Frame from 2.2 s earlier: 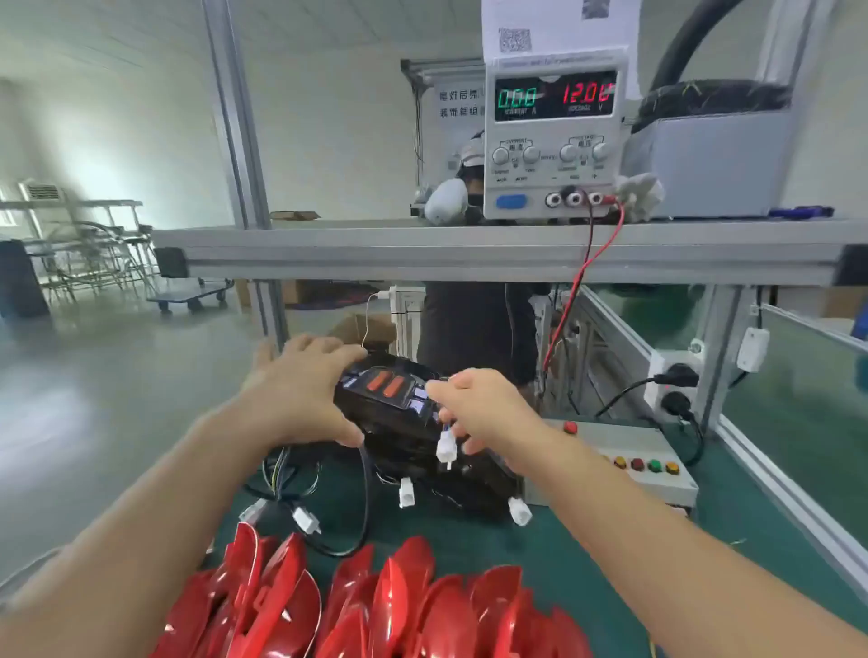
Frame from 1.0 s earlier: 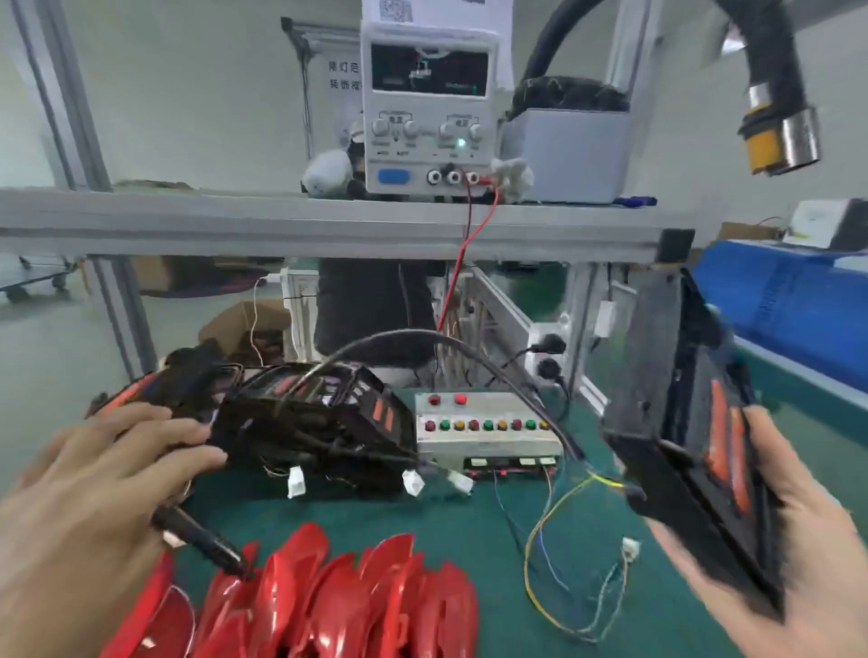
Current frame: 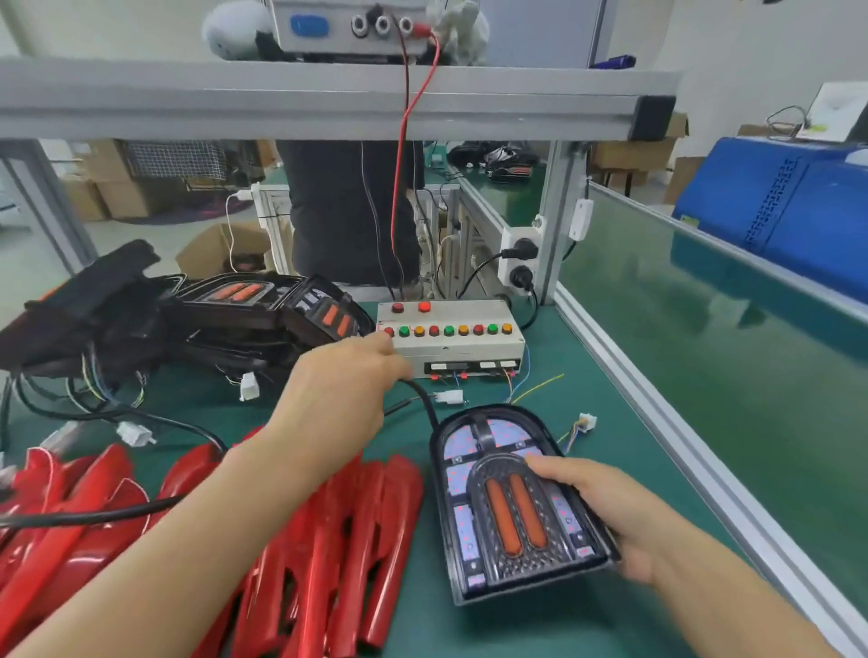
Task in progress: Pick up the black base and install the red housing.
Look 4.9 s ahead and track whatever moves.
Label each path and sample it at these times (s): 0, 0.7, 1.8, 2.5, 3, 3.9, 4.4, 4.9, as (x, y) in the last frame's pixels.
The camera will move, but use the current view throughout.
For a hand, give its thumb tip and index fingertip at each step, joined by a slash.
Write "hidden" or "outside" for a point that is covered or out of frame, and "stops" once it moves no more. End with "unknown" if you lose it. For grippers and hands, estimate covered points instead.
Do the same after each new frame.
black taillight base with cable: (515, 502) (525, 451) (515, 462) (512, 464) (497, 473) (496, 486) (480, 485) hidden
curved red housing piece: (355, 522) (331, 542) (558, 503) (552, 417) (540, 430) (541, 448) (525, 451) hidden
left hand: (386, 370)/(434, 357) (385, 582)/(392, 521) (460, 334)/(475, 335) (454, 408)/(476, 382) (500, 365)/(495, 372) (497, 375)/(497, 379) (487, 377)/(490, 385) unknown
right hand: (515, 483)/(497, 509) (523, 418)/(544, 405) (573, 574)/(540, 540) (559, 449)/(564, 388) (542, 473)/(548, 442) (524, 513)/(537, 445) (516, 520)/(502, 480) unknown

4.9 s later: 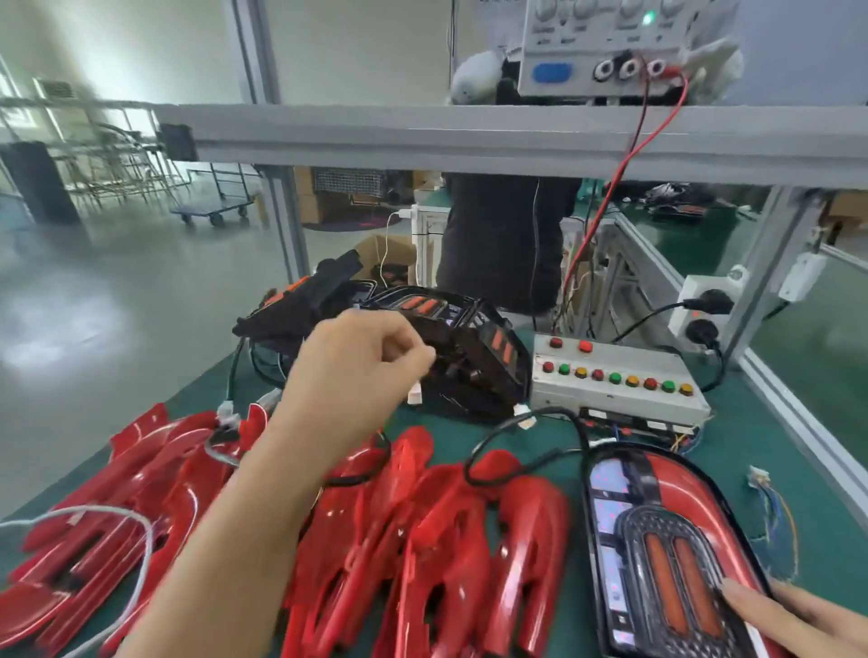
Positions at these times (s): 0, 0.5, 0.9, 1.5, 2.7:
black taillight base with cable: hidden hidden hidden (739, 557) (745, 534)
curved red housing piece: hidden hidden hidden (787, 556) (797, 522)
curved red housing piece: hidden hidden hidden (783, 448) (650, 514)

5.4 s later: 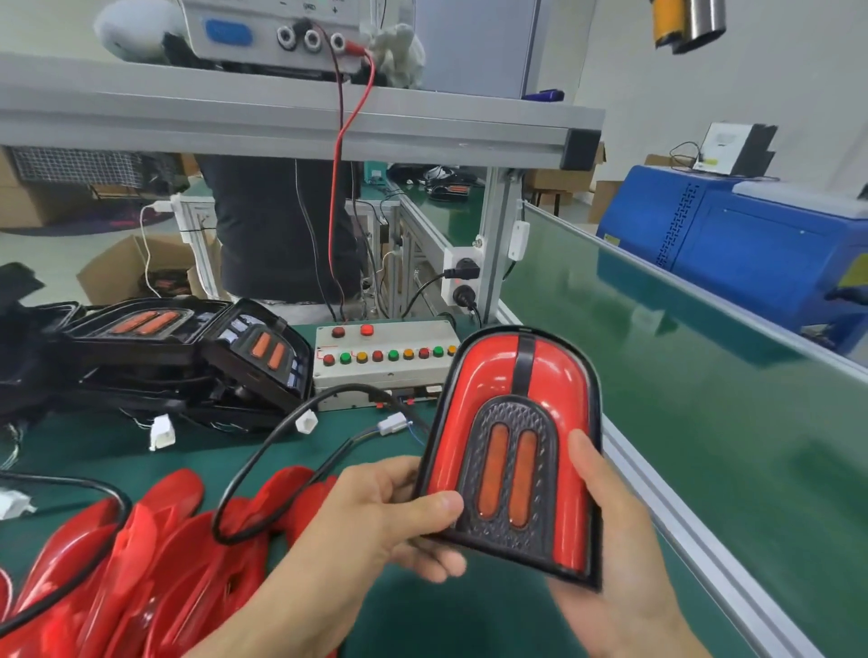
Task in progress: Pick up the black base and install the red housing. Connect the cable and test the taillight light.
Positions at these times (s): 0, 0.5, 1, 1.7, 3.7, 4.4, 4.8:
black taillight base with cable: (515, 454) (466, 447) (469, 448) (482, 467) (610, 487) (596, 452) (596, 452)
curved red housing piece: (572, 434) (509, 415) (511, 417) (528, 435) (649, 472) (630, 439) (630, 439)
curved red housing piece: (458, 414) (409, 455) (413, 451) (427, 455) (562, 464) (558, 435) (558, 435)
left hand: (468, 515)/(481, 493) (420, 379)/(432, 385) (424, 376)/(429, 362) (495, 551)/(472, 478) (449, 442)/(428, 499) (448, 448)/(520, 461) (515, 422)/(503, 432)
right hand: (551, 453)/(497, 438) (566, 447)/(537, 481) (449, 571)/(425, 534) (397, 654)/(415, 544) (629, 475)/(601, 488) (556, 314)/(554, 312) (607, 337)/(602, 344)

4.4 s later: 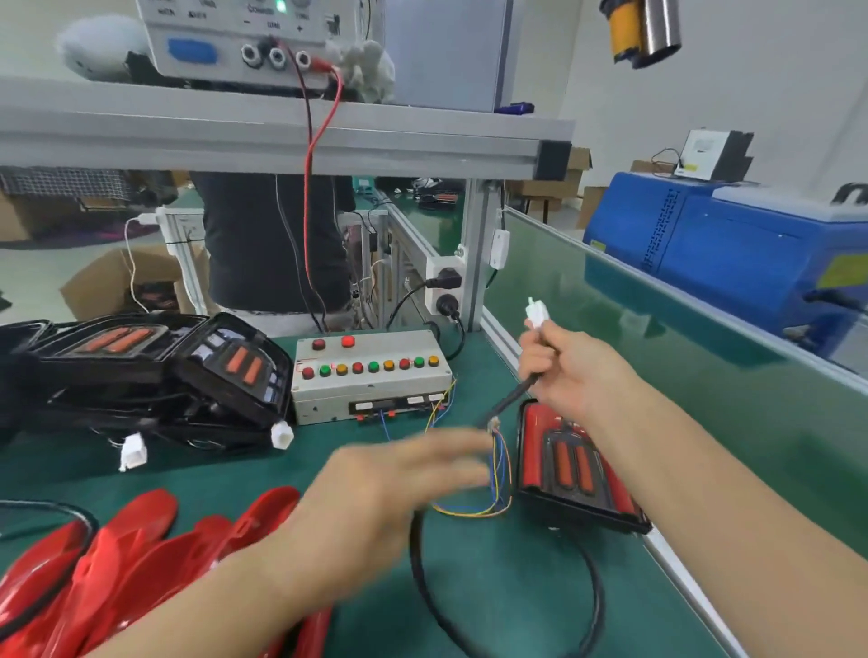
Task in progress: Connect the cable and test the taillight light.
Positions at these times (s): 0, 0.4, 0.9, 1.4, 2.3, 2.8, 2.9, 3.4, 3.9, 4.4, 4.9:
black taillight base with cable: (576, 468) (576, 468) (576, 468) (576, 468) (576, 468) (576, 468) (576, 468) (601, 447) (498, 437) (509, 445) (513, 416)
curved red housing piece: (613, 472) (613, 472) (613, 472) (613, 472) (613, 472) (613, 472) (613, 472) (639, 434) (527, 423) (540, 438) (545, 408)
curved red housing piece: (534, 448) (534, 448) (534, 448) (534, 448) (534, 448) (534, 448) (534, 448) (553, 426) (457, 428) (467, 437) (480, 407)
white test connector with colored wires: (494, 425) (491, 425) (443, 368) (361, 418) (478, 314) (473, 406) (473, 406) (473, 406) hidden hidden hidden
left hand: (418, 464)/(490, 475) (495, 432)/(484, 442) (427, 396)/(445, 387) (352, 408)/(367, 415) (490, 567)/(514, 508) (433, 583)/(443, 623) (449, 586)/(471, 593) (458, 451)/(470, 400) (414, 468)/(445, 427) (288, 364)/(301, 351) (288, 379)/(301, 370)
right hand: (532, 323)/(530, 322) (583, 346)/(577, 353) (519, 365)/(515, 379) (393, 413)/(391, 464) (485, 327)/(469, 339) (513, 410)/(542, 386) (581, 433)/(637, 413) (615, 443)/(604, 442) (530, 412)/(515, 412) (545, 414)/(523, 414) (545, 392)/(523, 394)

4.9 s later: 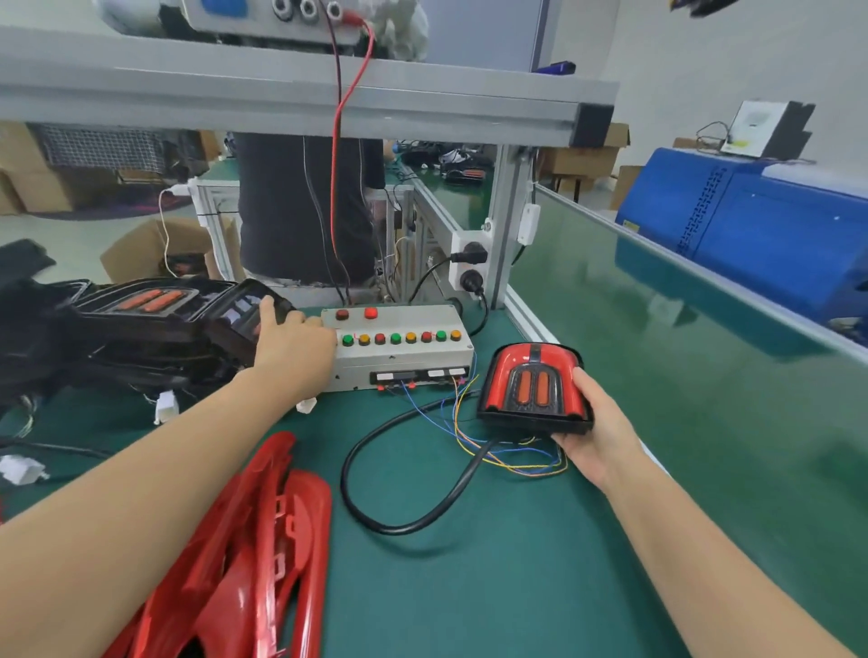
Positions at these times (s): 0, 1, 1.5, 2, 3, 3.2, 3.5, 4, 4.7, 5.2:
black taillight base with cable: (534, 389) (538, 378) (536, 376) (537, 373) (553, 378) (553, 377) (556, 378) (552, 374) (581, 366) (704, 402)
curved red housing piece: (568, 380) (575, 367) (573, 360) (574, 356) (601, 368) (602, 366) (605, 365) (602, 359) (625, 354) (747, 392)
curved red housing piece: (500, 376) (509, 358) (501, 356) (504, 352) (528, 360) (528, 358) (532, 359) (528, 353) (550, 343) (665, 378)
left hand: (311, 345)/(324, 338) (314, 345)/(326, 342) (437, 367)/(444, 316) (457, 382)/(434, 323) (440, 395)/(439, 330) (435, 391)/(437, 328) (439, 378)/(437, 323) (427, 361)/(444, 325) (389, 319)/(422, 304) (441, 385)/(461, 388)
right hand: (567, 370)/(545, 371) (575, 373)/(546, 368) (571, 377)/(541, 370) (571, 375)/(542, 369) (583, 374)/(551, 366) (583, 372)/(551, 366) (587, 373)/(550, 369) (585, 374)/(551, 369) (614, 360)/(587, 356) (745, 388)/(734, 382)

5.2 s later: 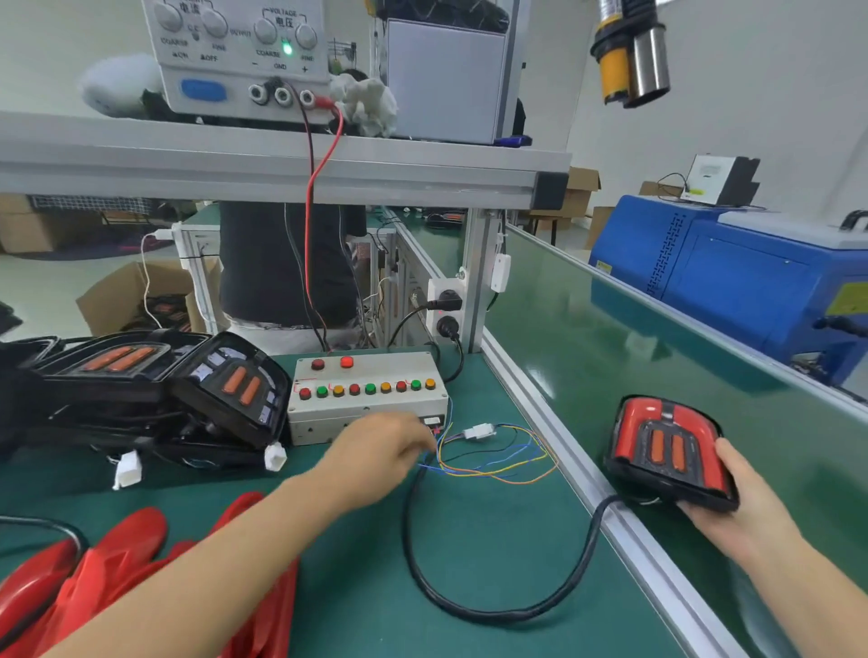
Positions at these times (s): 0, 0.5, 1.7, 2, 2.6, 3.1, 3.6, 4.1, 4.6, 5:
black taillight base with cable: (670, 452) (582, 450) (529, 464) (529, 456) (529, 456) (529, 456) (529, 456) (529, 456) (526, 450) (557, 422)
curved red housing piece: (707, 445) (615, 440) (577, 459) (560, 467) (560, 467) (560, 467) (560, 467) (560, 467) (553, 441) (594, 406)
curved red housing piece: (629, 431) (547, 432) (494, 460) (499, 439) (499, 439) (499, 439) (499, 439) (499, 439) (504, 433) (521, 402)
white test connector with colored wires: (486, 430) (487, 434) (474, 449) (465, 446) (478, 430) (563, 384) (437, 430) (453, 450) (469, 470) (482, 486)
left hand: (415, 439)/(436, 440) (463, 424)/(468, 425) (454, 436)/(457, 432) (452, 441)/(453, 440) (465, 427)/(462, 427) (480, 430)/(459, 423) (515, 631)/(515, 627) (542, 445)/(553, 461) (491, 428)/(505, 446) (490, 410)/(515, 436)
right hand: (710, 435)/(700, 429) (610, 434)/(590, 438) (502, 418)/(510, 426) (444, 439)/(464, 443) (463, 425)/(481, 433) (538, 380)/(555, 377) (447, 444)/(428, 414) (535, 569)/(527, 562) (560, 428)/(561, 462) (569, 416)/(555, 431)

